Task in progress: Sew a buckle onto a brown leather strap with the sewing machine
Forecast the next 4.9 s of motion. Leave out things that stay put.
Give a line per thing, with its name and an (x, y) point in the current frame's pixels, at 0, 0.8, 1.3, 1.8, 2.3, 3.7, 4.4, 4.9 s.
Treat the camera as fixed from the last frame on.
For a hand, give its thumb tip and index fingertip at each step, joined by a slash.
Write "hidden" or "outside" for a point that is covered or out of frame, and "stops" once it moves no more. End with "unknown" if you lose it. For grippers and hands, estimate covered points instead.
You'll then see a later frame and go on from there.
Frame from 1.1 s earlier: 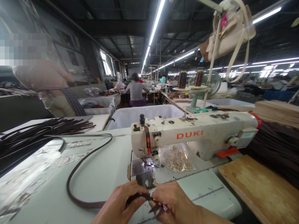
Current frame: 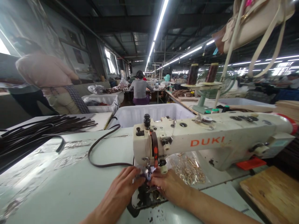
brown leather strap: (90, 152) (101, 138) (124, 138) (135, 131) (149, 177) (151, 172) (142, 182) (144, 173)
left hand: (142, 182)/(147, 179) (144, 180)/(150, 175) (148, 179)/(145, 180) (148, 180)/(148, 178) (146, 179)/(150, 177) (144, 173)/(148, 172) (144, 168)/(146, 174) (142, 174)/(146, 172)
right hand: (156, 186)/(149, 188) (156, 183)/(153, 182) unknown

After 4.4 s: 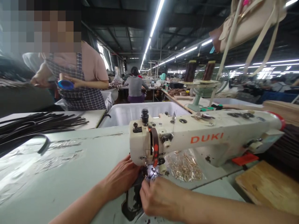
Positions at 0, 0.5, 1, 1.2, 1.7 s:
brown leather strap: (139, 183) (141, 173) (127, 155) (127, 154) (145, 173)
left hand: (140, 168)/(143, 173) (139, 174)/(142, 171) stops
right hand: (151, 192)/(150, 196) (161, 170)/(161, 170) (161, 170)/(160, 173) (161, 170)/(162, 175) (162, 170)/(163, 176)

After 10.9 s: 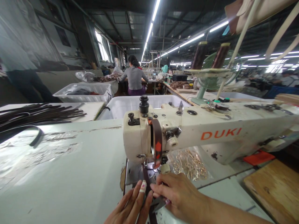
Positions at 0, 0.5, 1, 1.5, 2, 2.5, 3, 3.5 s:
brown leather strap: (146, 179) (146, 179) (147, 179) (148, 184) (145, 173) (137, 169) (114, 147) (112, 148)

